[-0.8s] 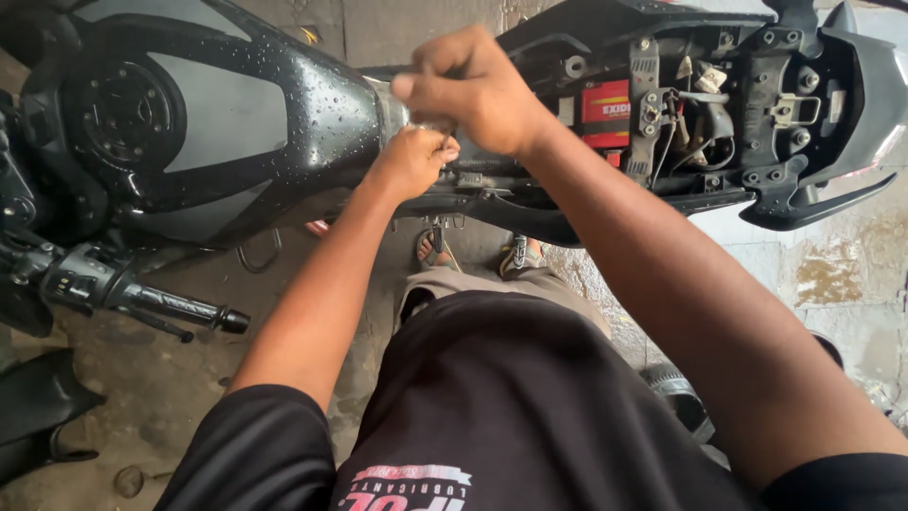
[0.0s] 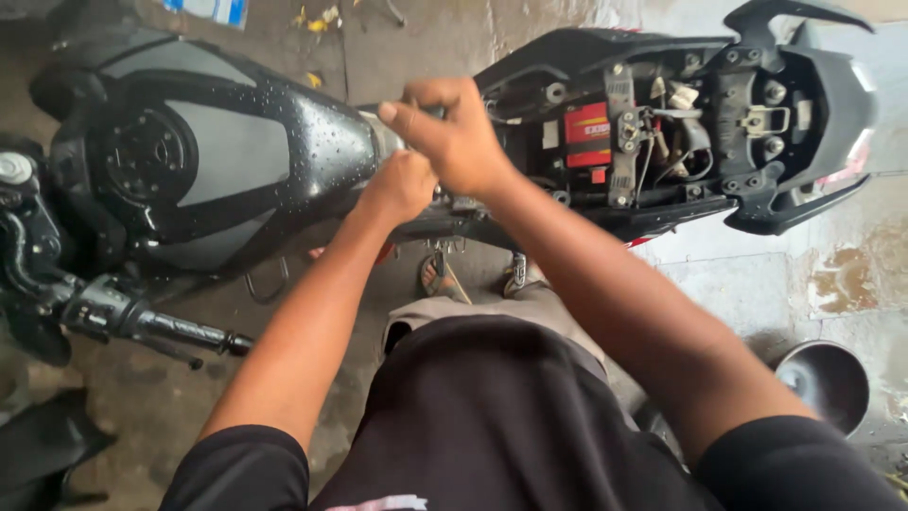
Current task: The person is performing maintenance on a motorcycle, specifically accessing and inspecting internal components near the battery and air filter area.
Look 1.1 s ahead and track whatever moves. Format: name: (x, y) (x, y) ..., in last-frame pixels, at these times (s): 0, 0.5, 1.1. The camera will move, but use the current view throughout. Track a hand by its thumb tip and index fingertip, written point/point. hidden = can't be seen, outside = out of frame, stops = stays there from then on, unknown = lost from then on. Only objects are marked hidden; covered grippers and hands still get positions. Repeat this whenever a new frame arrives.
metal T-handle socket wrench: (430, 116) (431, 85) (424, 77)
left hand: (448, 163)/(448, 146) (452, 121)/(448, 119) (440, 135)/(433, 138)
right hand: (386, 111)/(424, 134) (396, 44)/(426, 77) (389, 74)/(415, 90)

